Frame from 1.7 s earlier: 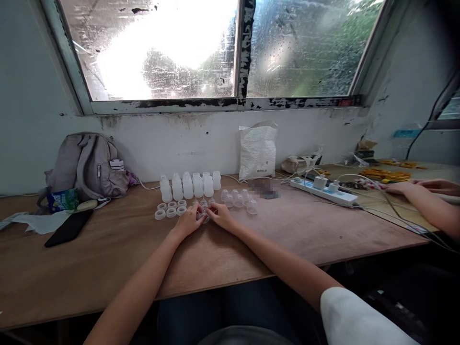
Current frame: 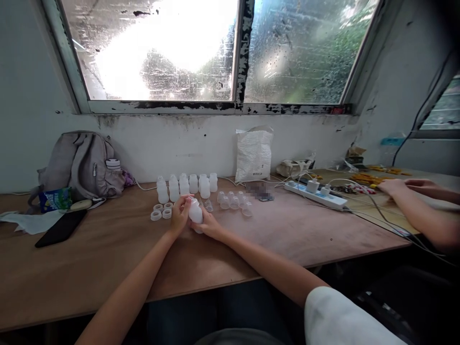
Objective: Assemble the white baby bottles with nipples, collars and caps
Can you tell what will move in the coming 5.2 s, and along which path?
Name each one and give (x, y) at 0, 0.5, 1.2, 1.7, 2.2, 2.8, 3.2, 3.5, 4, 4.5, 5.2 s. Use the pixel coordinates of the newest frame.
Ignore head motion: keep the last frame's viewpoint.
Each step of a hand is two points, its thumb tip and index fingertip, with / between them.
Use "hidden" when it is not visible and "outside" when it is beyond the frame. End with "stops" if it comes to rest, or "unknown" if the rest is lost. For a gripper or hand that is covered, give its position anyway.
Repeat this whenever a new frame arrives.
white baby bottle: (195, 213) (198, 217) (200, 220) (196, 217) (194, 216) (196, 216) (198, 217) (199, 216) (201, 220) (199, 215) (201, 214)
white collar with clear nipple: (188, 200) (195, 204) (199, 205) (195, 203) (194, 202) (196, 203) (198, 203) (199, 202) (199, 205) (190, 203) (191, 201)
left hand: (190, 198)/(194, 197) (200, 207)/(199, 197) (203, 210)/(203, 197) (199, 206)/(198, 195) (198, 205)/(197, 194) (200, 206)/(199, 195) (203, 207)/(197, 196) (203, 207)/(196, 199) (202, 208)/(199, 201) (190, 198)/(188, 198) (189, 198)/(194, 196)
right hand: (191, 223)/(193, 209) (191, 223)/(191, 210) (193, 226)/(188, 209) (194, 221)/(196, 209) (194, 223)/(199, 205) (196, 221)/(201, 206) (194, 223)/(197, 211) (196, 223)/(198, 210) (202, 224)/(194, 213) (200, 206)/(197, 209) (202, 207)/(195, 219)

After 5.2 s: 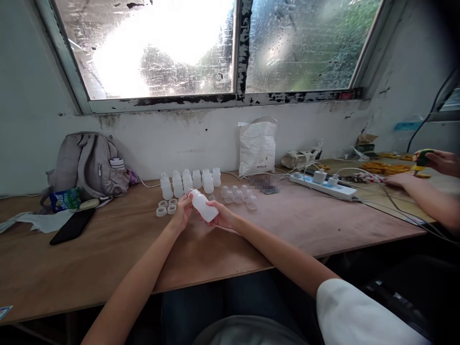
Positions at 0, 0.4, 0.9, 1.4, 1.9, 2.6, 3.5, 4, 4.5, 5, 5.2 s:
white baby bottle: (206, 209) (200, 209) (204, 218) (201, 213) (205, 224) (206, 225) (199, 212) (201, 212) (205, 206) (208, 208) (210, 209)
white collar with clear nipple: (195, 196) (190, 203) (195, 208) (195, 204) (195, 208) (197, 209) (198, 199) (200, 200) (205, 197) (216, 201) (218, 203)
clear dome cap: (251, 203) (251, 203) (251, 203) (251, 203) (251, 203) (251, 203) (242, 196) (238, 192) (216, 202) (228, 197) (227, 197)
left hand: (193, 194)/(197, 192) (196, 195)/(197, 197) (198, 199)/(198, 201) (207, 208)/(205, 206) (205, 210)/(203, 207) (207, 210)/(205, 207) (209, 207)/(199, 193) (211, 210)/(200, 195) (214, 217)/(204, 201) (213, 217)/(207, 205) (214, 218)/(208, 204)
right hand: (206, 202)/(199, 214) (197, 218)/(200, 211) (202, 214)/(197, 223) (198, 227)/(198, 220) (205, 232)/(200, 228) (205, 233)/(199, 231) (228, 184)/(228, 189) (233, 189)/(232, 196) (212, 211)/(211, 204) (230, 185)/(229, 190) (230, 185)/(229, 190)

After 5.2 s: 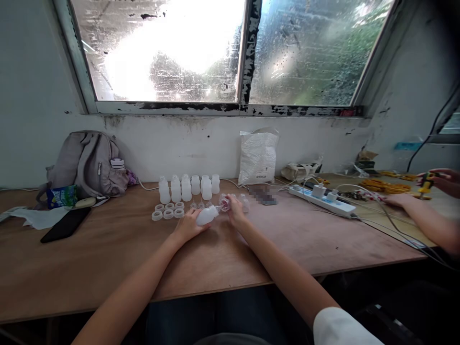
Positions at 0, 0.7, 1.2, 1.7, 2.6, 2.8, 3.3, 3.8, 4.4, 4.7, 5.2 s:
white baby bottle: (206, 217) (205, 219) (204, 224) (209, 230) (215, 237) (214, 235) (207, 222) (204, 181) (198, 190) stops
white collar with clear nipple: (215, 211) (214, 214) (216, 222) (221, 227) (227, 231) (226, 229) (217, 217) (207, 172) (197, 181) stops
clear dome cap: (224, 205) (219, 212) (223, 217) (225, 215) (230, 219) (229, 220) (221, 210) (207, 166) (197, 177) stops
white collar ring: (179, 213) (179, 213) (179, 213) (179, 213) (179, 213) (179, 213) (179, 213) (179, 213) (180, 213) (180, 214) (196, 221)
left hand: (210, 226)/(205, 211) (209, 227)/(205, 213) (210, 230)/(207, 216) (211, 228)/(209, 213) (220, 232)/(213, 220) (219, 232)/(216, 217) (210, 222)/(208, 207) (183, 209)/(187, 203) (180, 211)/(181, 207) (181, 213)/(180, 212) (196, 222)/(196, 223)
right hand: (228, 194)/(227, 198) (217, 202)/(213, 205) (217, 211)/(213, 212) (217, 208)/(216, 211) (222, 209)/(222, 213) (222, 209)/(221, 212) (222, 203)/(219, 204) (205, 164)/(203, 161) (196, 178)/(195, 173) (197, 181)/(194, 176) (216, 216)/(209, 212)

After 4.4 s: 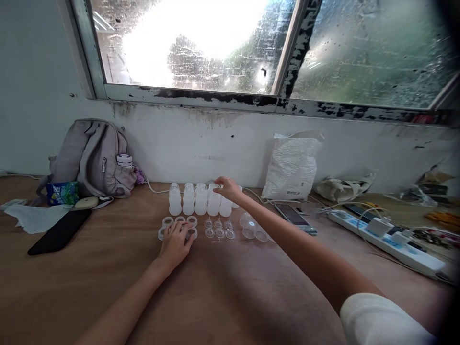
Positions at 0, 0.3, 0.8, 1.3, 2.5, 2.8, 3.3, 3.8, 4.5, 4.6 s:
white collar ring: (191, 233) (190, 233) (211, 249) (222, 252) stops
clear silicone nipple: (230, 234) (230, 234) (230, 234) (231, 233) (226, 251) (227, 253) (230, 249) (228, 252) stops
left hand: (192, 233)/(193, 227) (193, 236)/(191, 233) (214, 258)/(212, 258) (224, 258)/(226, 247) (229, 261)/(229, 246) (231, 264)/(229, 248) (233, 257)/(229, 249) (236, 263)/(227, 246) (226, 252)/(228, 243) (227, 253)/(230, 243)
right hand: (215, 189)/(214, 183) (217, 196)/(213, 188) (240, 250)/(231, 244) (238, 246)/(229, 237) (231, 252)/(227, 244) (234, 251)/(231, 251) (238, 244)/(238, 247) (238, 246)/(236, 247) (236, 253)/(231, 246) (236, 257)/(232, 246)

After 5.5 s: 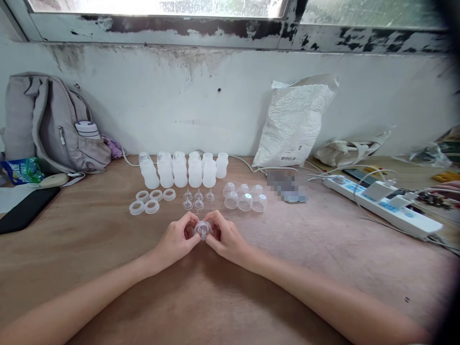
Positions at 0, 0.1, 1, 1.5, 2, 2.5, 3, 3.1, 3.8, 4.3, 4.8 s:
white collar ring: (203, 229) (203, 229) (203, 227) (202, 233) (198, 229) (193, 229) (194, 222) (192, 219) (189, 223) (187, 215) (216, 207)
clear silicone nipple: (203, 231) (203, 231) (202, 230) (202, 233) (199, 229) (194, 224) (194, 216) (193, 214) (189, 219) (186, 211) (217, 203)
white baby bottle: (209, 172) (209, 172) (209, 172) (209, 172) (209, 172) (209, 172) (209, 172) (209, 172) (209, 172) (213, 212) (215, 217)
left hand: (198, 234)/(199, 229) (198, 234)/(199, 228) (200, 230)/(200, 226) (201, 228)/(198, 230) (196, 229)/(194, 226) (191, 230)/(196, 217) (198, 226)/(194, 203) (197, 224)/(190, 201) (197, 231)/(195, 211) (195, 219)/(189, 205) (223, 210)/(224, 190)
right hand: (209, 236)/(206, 226) (210, 237)/(205, 225) (207, 231)/(204, 225) (205, 230)/(207, 231) (205, 235)/(201, 227) (202, 239)/(192, 227) (204, 230)/(196, 215) (205, 217)/(199, 203) (207, 172)/(217, 167) (209, 221)/(215, 203) (207, 230)/(206, 215)

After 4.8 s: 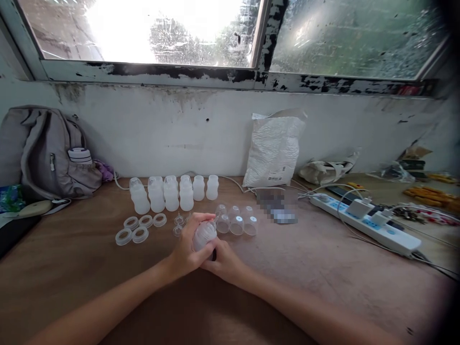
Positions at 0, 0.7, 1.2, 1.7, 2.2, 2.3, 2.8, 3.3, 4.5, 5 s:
white collar ring: (206, 235) (204, 235) (203, 233) (204, 233) (212, 240) (215, 239) (212, 235) (212, 235) (215, 244) (213, 244)
clear silicone nipple: (206, 230) (204, 231) (204, 230) (206, 229) (214, 234) (219, 233) (217, 227) (216, 229) (219, 238) (218, 237)
white baby bottle: (206, 244) (204, 246) (203, 245) (202, 248) (207, 254) (205, 260) (197, 258) (196, 259) (197, 264) (197, 265)
clear dome cap: (223, 224) (223, 224) (223, 224) (222, 224) (221, 229) (225, 226) (219, 224) (219, 225) (222, 236) (221, 235)
left hand: (212, 237)/(213, 216) (206, 241)/(208, 221) (204, 241)/(205, 221) (206, 243)/(206, 223) (221, 271)/(218, 249) (217, 275)/(215, 260) (204, 267)/(210, 257) (204, 268)/(211, 259) (208, 274)/(213, 268) (209, 276)/(213, 268)
right hand: (197, 260)/(197, 242) (197, 259)/(196, 239) (196, 260)/(194, 244) (221, 230)/(215, 229) (209, 245)/(211, 232) (215, 245)/(212, 233) (222, 243)/(205, 232) (212, 231)/(214, 235) (216, 236)/(213, 236) (214, 245)/(207, 238)

